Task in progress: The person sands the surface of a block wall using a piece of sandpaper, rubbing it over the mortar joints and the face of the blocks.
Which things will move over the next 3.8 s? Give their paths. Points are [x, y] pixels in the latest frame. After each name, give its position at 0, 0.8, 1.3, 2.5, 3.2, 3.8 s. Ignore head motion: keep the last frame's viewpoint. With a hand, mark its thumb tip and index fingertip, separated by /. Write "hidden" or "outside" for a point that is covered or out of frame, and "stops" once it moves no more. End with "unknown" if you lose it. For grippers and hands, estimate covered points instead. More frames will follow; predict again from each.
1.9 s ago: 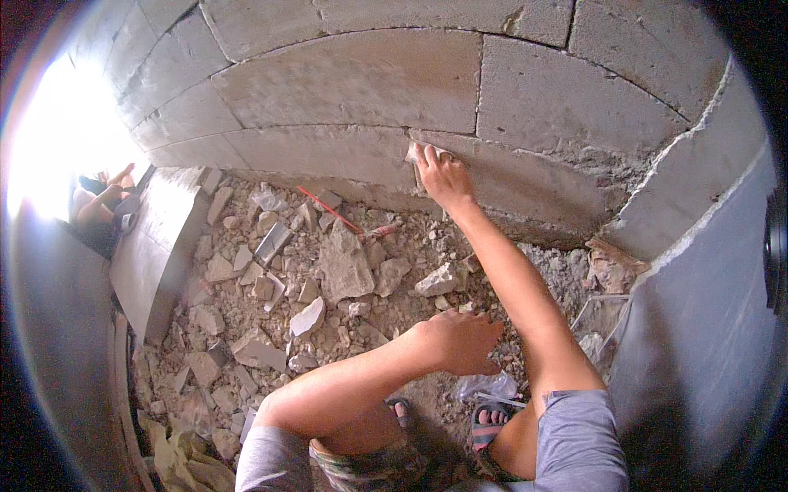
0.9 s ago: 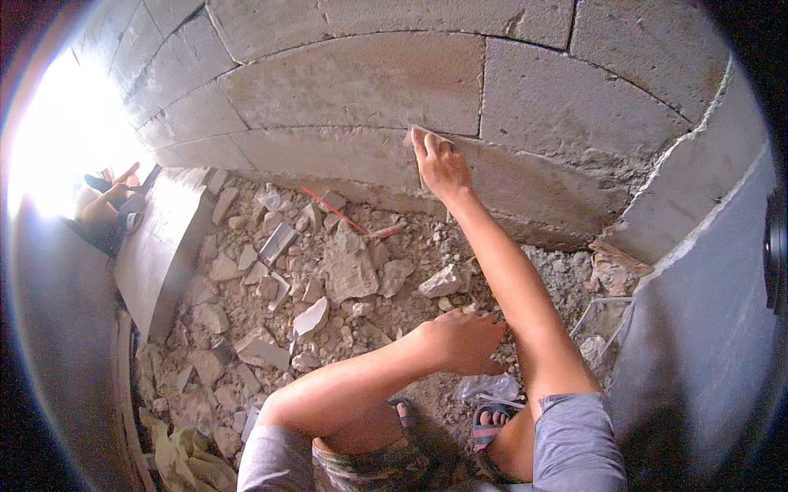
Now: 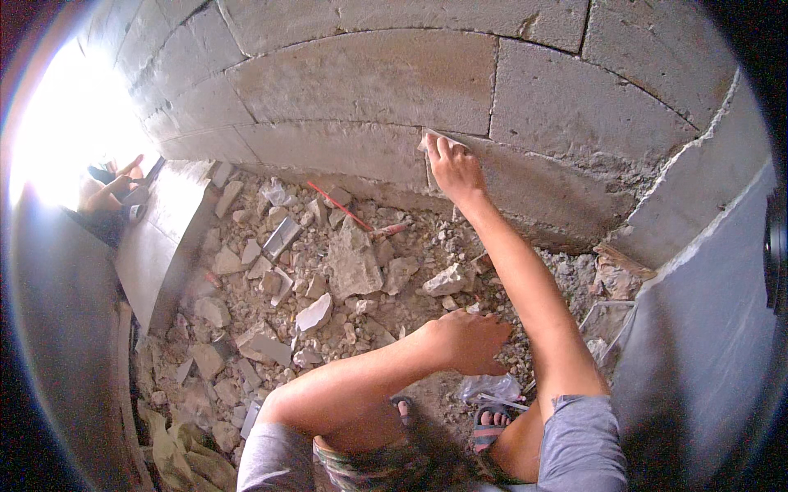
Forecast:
small piece of sandpaper: [430, 139] [438, 163] [432, 152] [415, 140] [397, 112] [388, 132]
left hand: [500, 373]/[495, 336] [501, 376]/[493, 337] [508, 375]/[500, 339] [535, 379]/[549, 358] [494, 358]/[508, 317] [485, 357]/[476, 316]
right hand: [442, 152]/[433, 127] [449, 172]/[439, 156] [443, 173]/[432, 158] [429, 140]/[412, 124] [416, 125]/[400, 106] [396, 141]/[385, 123]

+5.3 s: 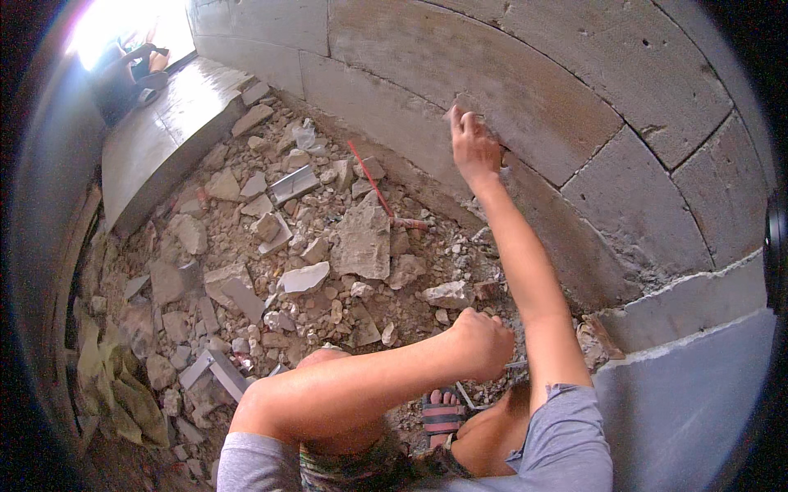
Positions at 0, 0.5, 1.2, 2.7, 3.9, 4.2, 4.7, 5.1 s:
small piece of sandpaper: [456, 114] [465, 127] [463, 114] [439, 74] [435, 95] [473, 48] [462, 58] [471, 62]
left hand: [491, 366]/[490, 345] [493, 360]/[491, 341] [492, 360]/[493, 341] [484, 376]/[480, 359] [483, 367]/[485, 347] stops
right hand: [462, 133]/[460, 111] [470, 149]/[468, 126] [463, 138]/[464, 116] [440, 95]/[441, 76] [449, 109]/[445, 87] [467, 70]/[471, 49] [462, 77]/[467, 59] [463, 84]/[469, 63]

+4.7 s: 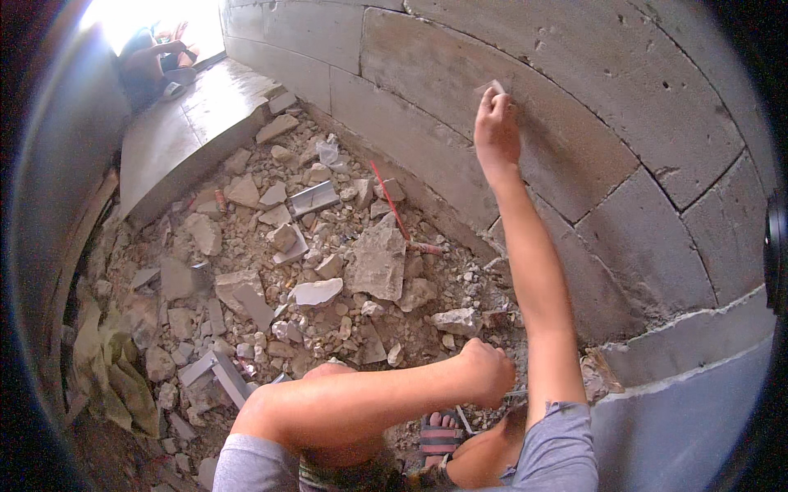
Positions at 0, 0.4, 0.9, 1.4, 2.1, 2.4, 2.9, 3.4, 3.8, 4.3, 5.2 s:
small piece of sandpaper: [490, 90] [498, 94] [463, 116] [443, 140] [457, 105] [490, 63] [490, 63] [462, 110] [463, 78] [454, 72] [462, 66]
left hand: [489, 397]/[492, 376] [491, 397]/[493, 377] [487, 397]/[491, 381] [478, 406]/[486, 388] [487, 405]/[490, 380] [487, 405]/[484, 386] [496, 406]/[490, 388] [497, 404]/[492, 388] [499, 410]/[505, 390] [498, 416]/[507, 391] [506, 414]/[509, 389]
right hand: [488, 109]/[494, 91] [489, 115]/[497, 94] [462, 135]/[464, 117] [448, 147]/[448, 129] [460, 117]/[462, 98] [486, 82]/[490, 61] [484, 84]/[488, 64] [467, 116]/[470, 102] [469, 89]/[468, 70] [459, 86]/[457, 67] [466, 83]/[464, 64]

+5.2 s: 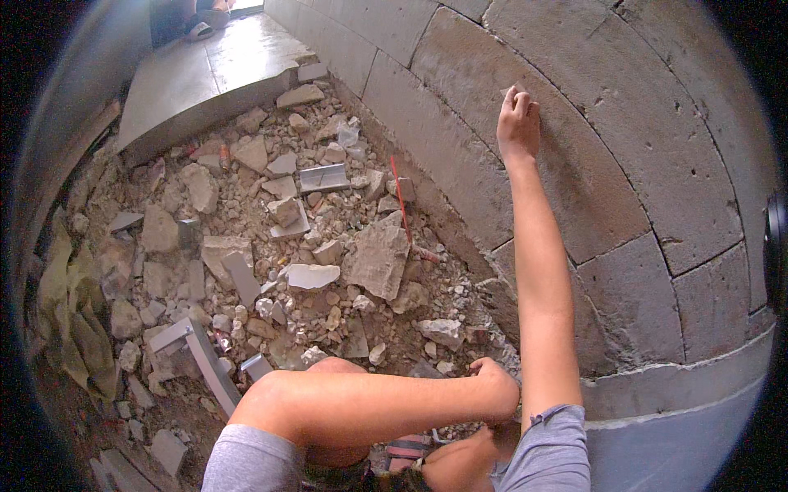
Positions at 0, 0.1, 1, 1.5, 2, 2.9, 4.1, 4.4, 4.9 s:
small piece of sandpaper: [512, 91] [493, 105] [472, 103] [497, 77] [485, 84] [466, 214] [424, 261] [432, 267] [451, 191]
left hand: [488, 427]/[490, 404] [489, 425]/[489, 401] [501, 422]/[494, 400] [501, 426]/[491, 402] [493, 422]/[484, 401] [469, 436]/[478, 415] [429, 268]/[403, 257] [441, 277]/[412, 278] [456, 208]/[445, 211]
right hand: [511, 108]/[515, 90] [498, 119]/[500, 101] [477, 116]/[476, 97] [496, 93]/[497, 76] [483, 100]/[484, 85] [474, 227]/[471, 216] [424, 263]/[420, 263] [439, 260]/[435, 265] [444, 308]/[442, 304]

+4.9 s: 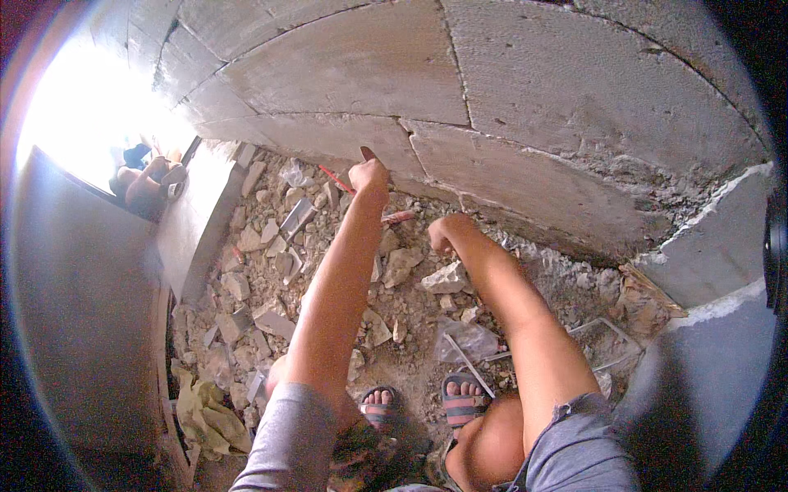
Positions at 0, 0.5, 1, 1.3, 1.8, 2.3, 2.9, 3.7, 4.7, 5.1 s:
small piece of sandpaper: [368, 154] [396, 158] [413, 159] [376, 160] [404, 144] [363, 137] [357, 148] [278, 109] [277, 105] [292, 101]
left hand: [384, 162]/[382, 172] [393, 155]/[397, 156] [400, 166]/[398, 168] [374, 167]/[373, 164] [414, 163]/[412, 145] [381, 150]/[374, 143] [372, 167]/[365, 152] [289, 118]/[286, 111] [291, 115]/[285, 105] [307, 115]/[298, 102]
right hand: [443, 255]/[446, 250] [427, 243]/[431, 242] [482, 241]/[488, 240] [509, 257]/[515, 256] [489, 305]/[495, 301] [511, 305]/[522, 296] [486, 294]/[494, 288] [508, 367]/[515, 366] [497, 353]/[503, 350] [501, 355]/[506, 352]

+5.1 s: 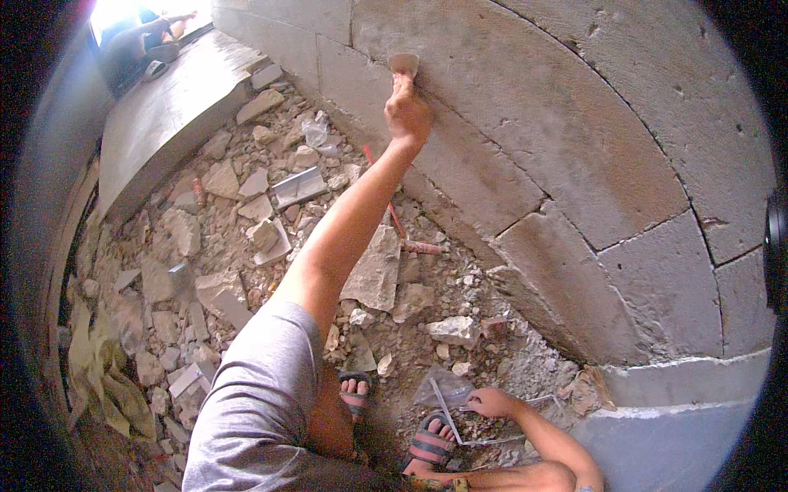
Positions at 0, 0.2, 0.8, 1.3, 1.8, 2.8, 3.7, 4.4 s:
small piece of sandpaper: [404, 64] [372, 48] [388, 55] [391, 60] [366, 46] [357, 40] [355, 45] [393, 78]
left hand: [409, 92]/[407, 70] [384, 69]/[377, 57] [403, 81]/[400, 64] [397, 87]/[394, 68] [381, 67]/[375, 51] [370, 58]/[366, 46] [368, 63]/[362, 48] [398, 101]/[394, 84]

